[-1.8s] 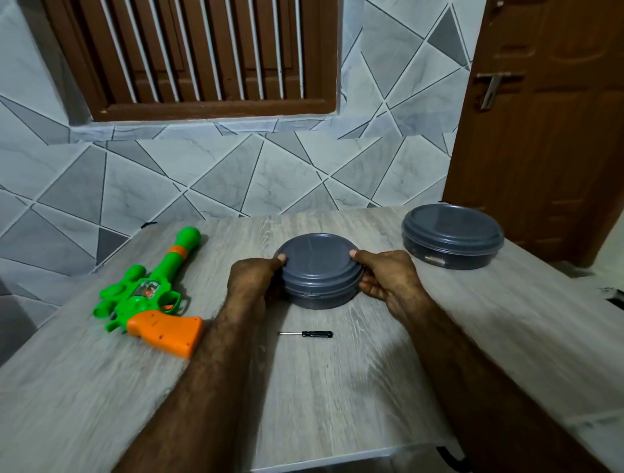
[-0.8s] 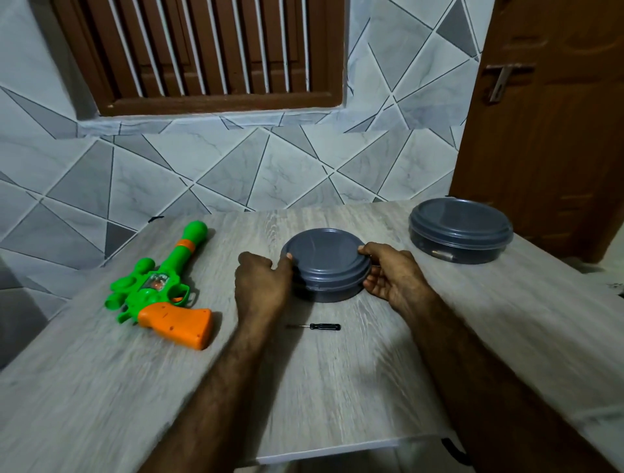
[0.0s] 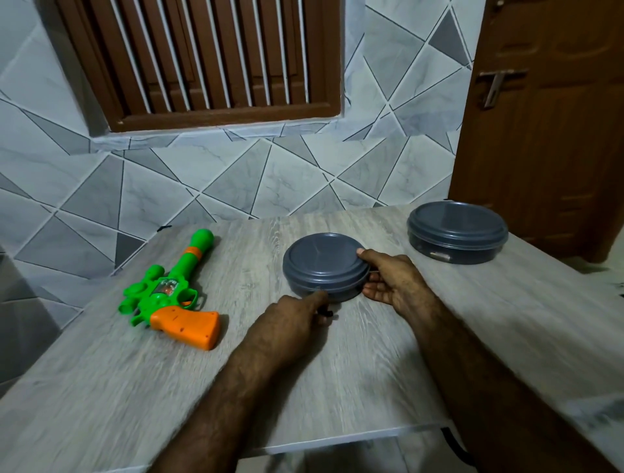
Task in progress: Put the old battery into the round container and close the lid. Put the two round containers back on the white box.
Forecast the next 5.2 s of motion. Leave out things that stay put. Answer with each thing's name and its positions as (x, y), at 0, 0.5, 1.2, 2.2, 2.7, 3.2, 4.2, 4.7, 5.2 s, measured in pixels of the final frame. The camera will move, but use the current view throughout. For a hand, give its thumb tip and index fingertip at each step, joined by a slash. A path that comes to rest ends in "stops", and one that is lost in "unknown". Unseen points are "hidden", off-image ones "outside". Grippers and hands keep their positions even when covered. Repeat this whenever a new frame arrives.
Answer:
smaller round gray lidded container: (326, 265) (326, 267) (328, 267) (352, 254) (356, 238) (363, 230) (370, 205) (388, 173) (454, 170)
larger round gray lidded container: (457, 231) (457, 231) (457, 231) (457, 231) (451, 229) (446, 226) (453, 202) (483, 174) (515, 171)
small black-handled screwdriver: (325, 313) (264, 282) hidden hidden hidden hidden hidden hidden hidden
left hand: (323, 313)/(332, 301) (274, 288)/(282, 284) (295, 255)/(289, 263) (329, 239)/(324, 256) (332, 224)/(326, 238) (341, 217)/(340, 233) (357, 196)/(351, 222) (373, 165)/(366, 190) (450, 164)/(440, 193)
right hand: (359, 250)/(362, 264) (357, 244)/(364, 262) (358, 241)/(365, 254) (391, 226)/(390, 242) (484, 209)/(485, 214) (467, 209)/(470, 211) (480, 193)/(482, 208) (520, 163)/(518, 181) (569, 152)/(558, 172)

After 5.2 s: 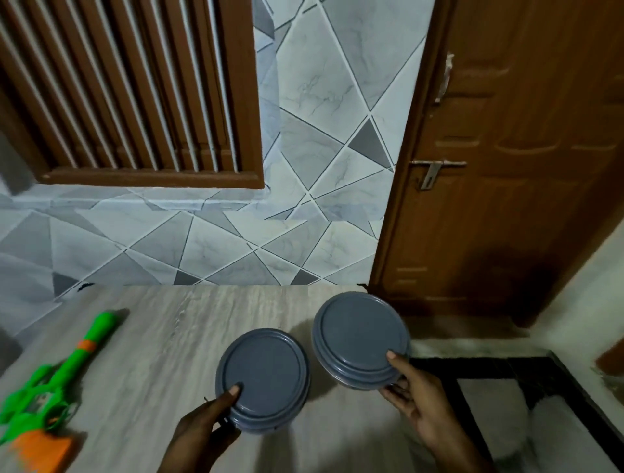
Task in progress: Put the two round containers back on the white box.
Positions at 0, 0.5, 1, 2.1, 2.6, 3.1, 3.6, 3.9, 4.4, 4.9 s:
smaller round gray lidded container: (263, 379) (324, 447) outside hidden hidden hidden hidden hidden hidden hidden
larger round gray lidded container: (360, 339) (404, 364) (473, 431) hidden hidden hidden hidden hidden hidden hidden
left hand: (247, 389)/(246, 400) (305, 470)/(308, 471) outside unknown
right hand: (386, 356)/(386, 357) (434, 377)/(431, 375) (505, 446)/(497, 435) unknown

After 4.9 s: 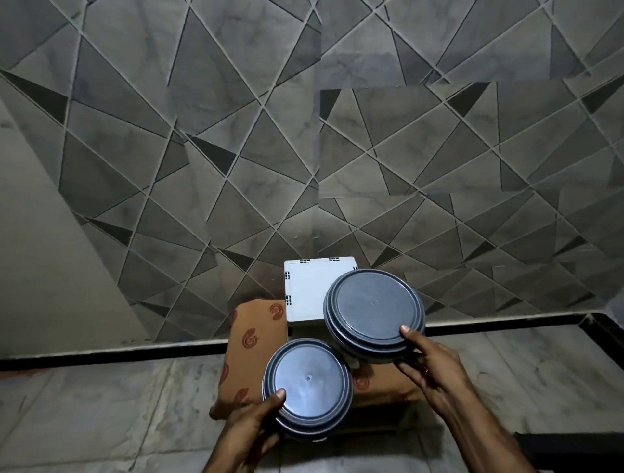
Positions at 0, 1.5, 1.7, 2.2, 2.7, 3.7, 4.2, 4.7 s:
smaller round gray lidded container: (308, 387) (321, 330) (320, 329) (320, 318) (320, 325) (337, 323) hidden hidden
larger round gray lidded container: (374, 314) (333, 266) (329, 268) (328, 268) (326, 272) (321, 277) stops
left hand: (290, 396)/(282, 384) (307, 333)/(293, 342) (308, 331)/(293, 336) (308, 325)/(307, 322) (307, 332)/(300, 323) (320, 323)/(320, 328) unknown
right hand: (401, 331)/(402, 329) (349, 272)/(349, 276) (345, 273)/(345, 275) (343, 273)/(343, 275) (340, 276)/(341, 280) (343, 296)/(343, 300) unknown

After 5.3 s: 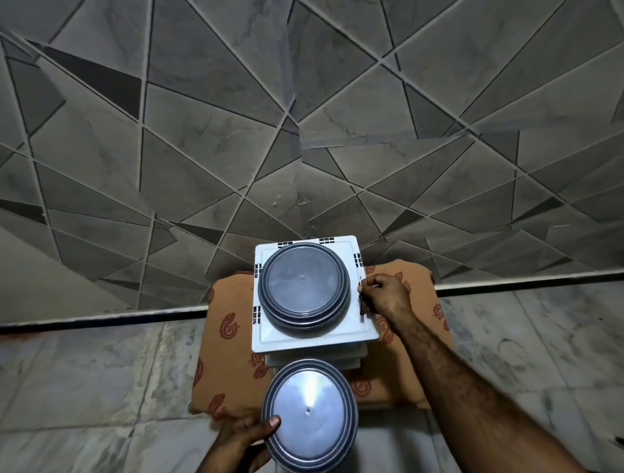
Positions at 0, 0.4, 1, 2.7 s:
smaller round gray lidded container: (310, 415) (298, 400) (300, 392) hidden
small black-handled screwdriver: (362, 304) (349, 303) stops
left hand: (286, 423)/(285, 404) (276, 404)/(274, 394) (280, 395)/(282, 396) (299, 357)/(302, 356)
right hand: (362, 288)/(360, 288) (359, 287)/(356, 292) (360, 305)/(358, 303) (356, 326)/(355, 318)

